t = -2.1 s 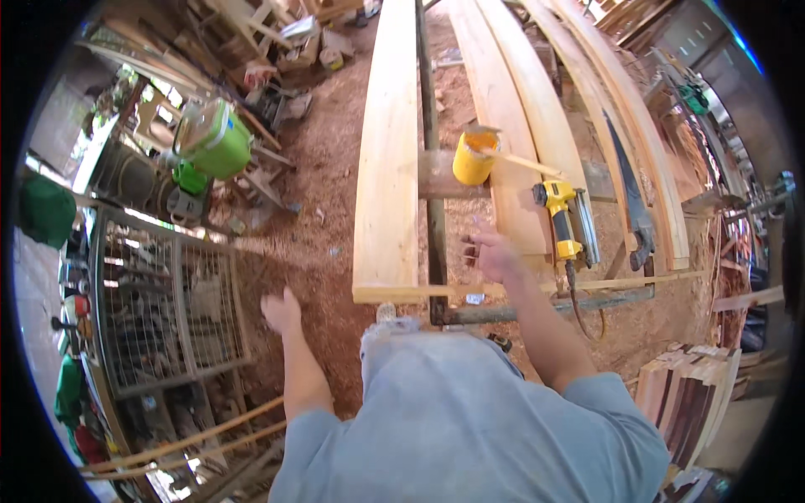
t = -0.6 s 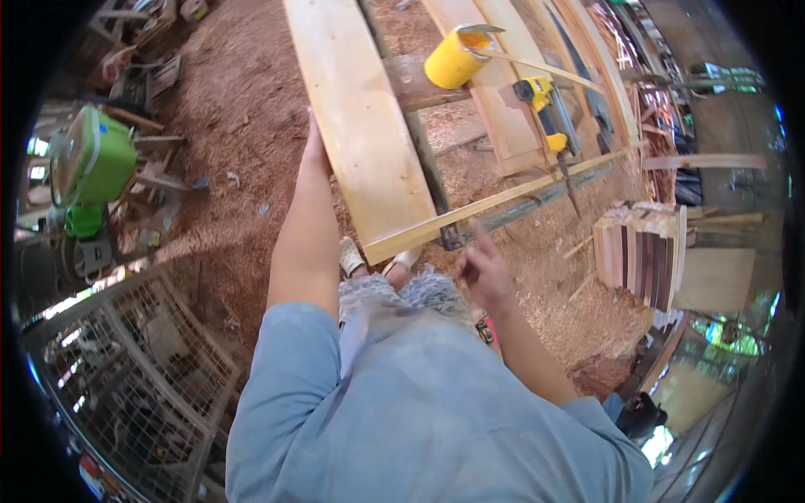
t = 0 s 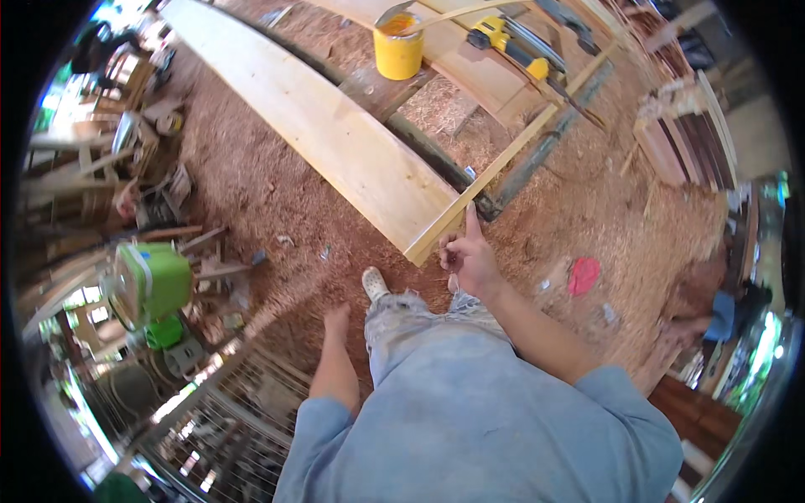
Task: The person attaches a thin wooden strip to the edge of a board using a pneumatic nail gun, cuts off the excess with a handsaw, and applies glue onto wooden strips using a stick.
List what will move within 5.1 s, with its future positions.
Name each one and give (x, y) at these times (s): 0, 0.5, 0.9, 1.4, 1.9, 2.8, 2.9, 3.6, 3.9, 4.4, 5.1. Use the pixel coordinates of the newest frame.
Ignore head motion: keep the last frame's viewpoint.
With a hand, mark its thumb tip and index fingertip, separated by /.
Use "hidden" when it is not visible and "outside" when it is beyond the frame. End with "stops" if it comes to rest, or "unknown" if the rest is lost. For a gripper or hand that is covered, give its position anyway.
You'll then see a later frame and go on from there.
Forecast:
handsaw: (566, 19) (566, 19) (566, 19) (566, 19) (566, 19) (566, 19) (566, 19) (566, 19) (566, 19) (575, 5) (615, 158)
left hand: (341, 303)/(339, 304) (284, 286)/(282, 294) (379, 230)/(398, 231) (354, 241)/(372, 252) (320, 136)/(301, 133) (398, 126)/(368, 121) (403, 136)/(374, 133) (359, 379)/(372, 391) (378, 398)/(377, 404) (381, 367)/(380, 379) (316, 284)/(326, 288)
right hand: (448, 246)/(461, 201) (406, 310)/(401, 271) (487, 271)/(500, 240) (501, 193)/(499, 160) (523, 193)/(527, 164) (510, 210)/(507, 214) (536, 195)/(528, 198) (577, 41)/(575, 43) (555, 36)/(563, 41) (583, 44)/(581, 44) (631, 260)/(623, 248)

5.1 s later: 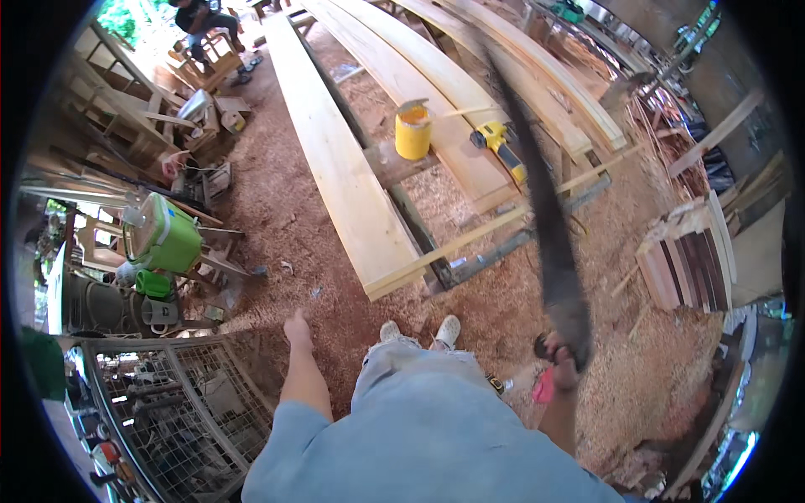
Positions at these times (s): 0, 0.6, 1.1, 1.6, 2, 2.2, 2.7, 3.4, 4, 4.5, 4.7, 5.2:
long pale wooden board: (337, 163) (346, 175) (346, 178) (350, 174) (341, 184) (348, 182) (343, 182) (342, 171) stops
handsaw: (553, 245) (471, 334) (478, 331) (473, 322) (478, 344) (473, 331) (461, 314) (476, 320) (480, 334) (494, 358) (471, 327) (578, 388)
long thin wooden strip: (509, 218) (509, 218) (509, 218) (509, 218) (509, 218) (509, 218) (509, 218) (533, 215) (534, 214) (531, 212) (533, 212) (552, 204)
left hand: (299, 305)/(306, 312) (358, 250)/(343, 256) (380, 253)/(354, 242) (368, 230)/(348, 236) (364, 231)/(344, 240) (368, 233)/(348, 241) (393, 218)/(368, 214) (436, 246)/(438, 232) (430, 251)/(432, 235) (430, 253)/(429, 242) (433, 252)/(432, 239) (466, 252)/(461, 245)
right hand: (564, 344)/(561, 334) (502, 393)/(510, 362) (498, 385)/(504, 355) (488, 373)/(495, 343) (501, 394)/(505, 363) (490, 382)/(497, 350) (478, 361)/(483, 329) (488, 378)/(494, 346) (497, 390)/(504, 355) (513, 408)/(518, 371) (492, 382)/(497, 347) (608, 426)/(612, 408)

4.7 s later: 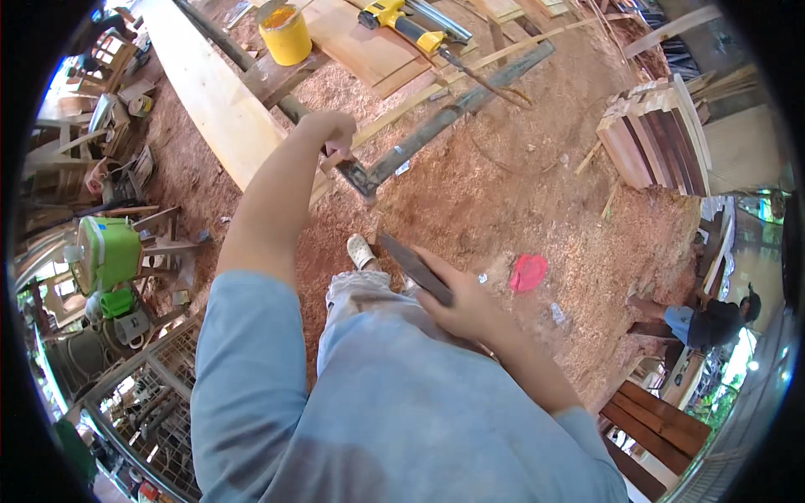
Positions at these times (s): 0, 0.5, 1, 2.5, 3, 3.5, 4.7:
handsaw: (380, 236) (544, 294) (674, 144) (322, 116) stops
long thin wooden strip: (447, 82) (468, 65) (452, 65) (466, 71) stops
left hand: (341, 157)/(340, 143) (382, 147)/(376, 141) (372, 151)/(366, 137) (252, 237)/(264, 249) (293, 188)/(276, 203) (278, 287)/(275, 292) (249, 166)/(264, 172)
right hand: (431, 298)/(429, 251) (591, 334)/(593, 308) (698, 231)/(684, 225) (379, 140)/(373, 146) (372, 153)/(372, 162) (311, 227)/(282, 206) (430, 203)/(431, 192)

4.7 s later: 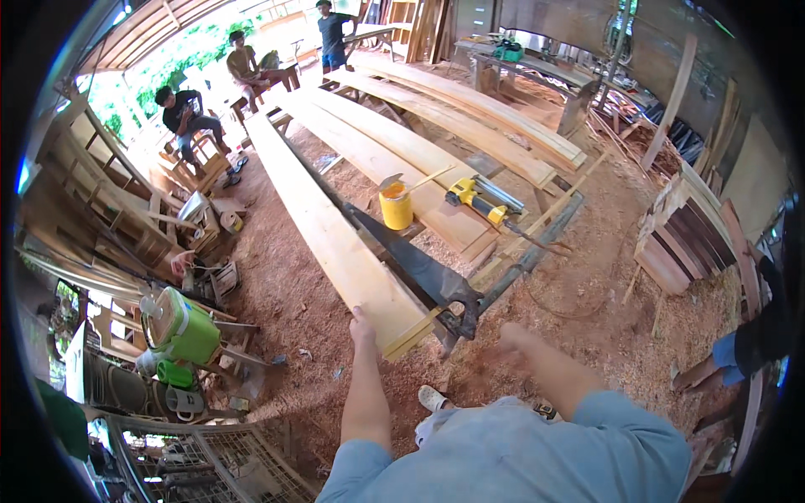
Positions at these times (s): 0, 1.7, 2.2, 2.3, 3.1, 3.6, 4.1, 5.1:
long pale wooden board: (330, 239) (365, 300) (401, 324) (407, 332) (507, 376) (521, 379) (519, 359) (482, 350)
left hand: (354, 303)/(362, 312) (372, 324)/(375, 331) (375, 310)/(384, 310) (371, 306)/(372, 305) (380, 241)/(377, 240) (395, 221)/(391, 220) (413, 202)/(408, 202) (395, 247)/(392, 248)
right hand: (501, 345)/(501, 337) (527, 445)/(530, 434) (568, 481)/(560, 477) (566, 479)/(556, 482) (636, 431)/(623, 428) (614, 460)/(612, 450) (583, 435)/(579, 426) (604, 484)/(593, 463)

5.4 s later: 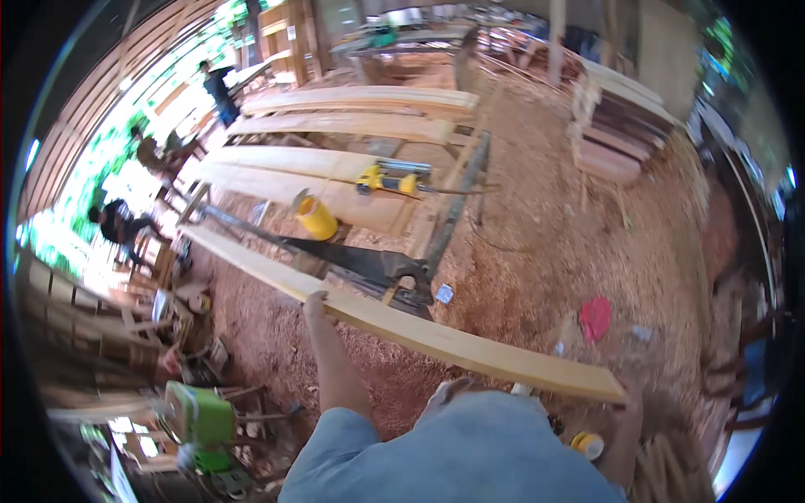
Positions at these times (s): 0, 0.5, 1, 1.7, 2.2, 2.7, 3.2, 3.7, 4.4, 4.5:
long pale wooden board: (371, 317) (371, 320) (415, 233) (468, 164) (430, 139) (386, 115) (380, 116) (365, 115) (362, 121) (361, 125)
left hand: (324, 287)/(325, 287) (361, 324)/(357, 313) (404, 239)/(409, 220) (482, 167)/(491, 167) (447, 144)/(444, 149) (466, 176)/(467, 178) (464, 169)/(466, 174) (452, 163)/(454, 168) (446, 153)/(439, 160) (439, 154)/(434, 162)
right hand: (622, 374)/(614, 373) (639, 339)/(637, 344) (646, 309)/(644, 309) (692, 266)/(692, 272) (617, 192)/(613, 193) (470, 140)/(468, 137) (467, 132)/(465, 133) (449, 135)/(448, 138) (451, 143)/(452, 143) (449, 144)/(450, 145)

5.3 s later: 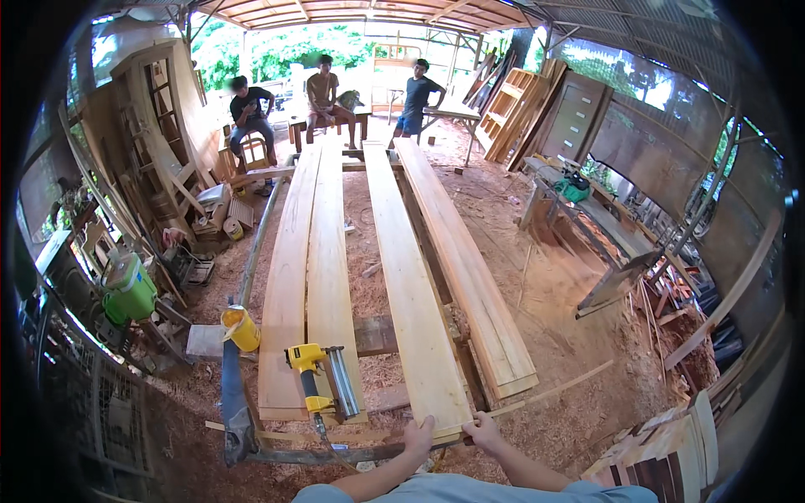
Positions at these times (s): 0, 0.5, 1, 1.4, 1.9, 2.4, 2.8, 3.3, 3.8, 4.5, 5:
long pale wooden board: (411, 296) (406, 281) (406, 280) (408, 276) (406, 279) (406, 290) (408, 307) (418, 305) (410, 286) stops
yellow-brown air hose: (396, 484) (396, 484) (396, 484) (396, 484) (396, 484) (396, 484) (396, 484) (396, 484) (374, 480) (314, 464) (314, 464)
left hand: (429, 414)/(425, 415) (443, 408)/(426, 394) (438, 423)/(427, 407) (432, 408)/(423, 397) (428, 399)/(417, 394) (426, 405)/(418, 397) (420, 430)/(414, 418) outside outside outside (186, 495)/(183, 499)
right hand: (460, 420)/(464, 416) (462, 416)/(468, 401) (458, 415)/(466, 385) (450, 406)/(459, 381) (444, 406)/(453, 388) (444, 410)/(452, 393) (449, 407)/(451, 397) (432, 409)/(437, 382) (405, 476)/(409, 472) (386, 394)/(404, 394) (242, 412)/(242, 415)

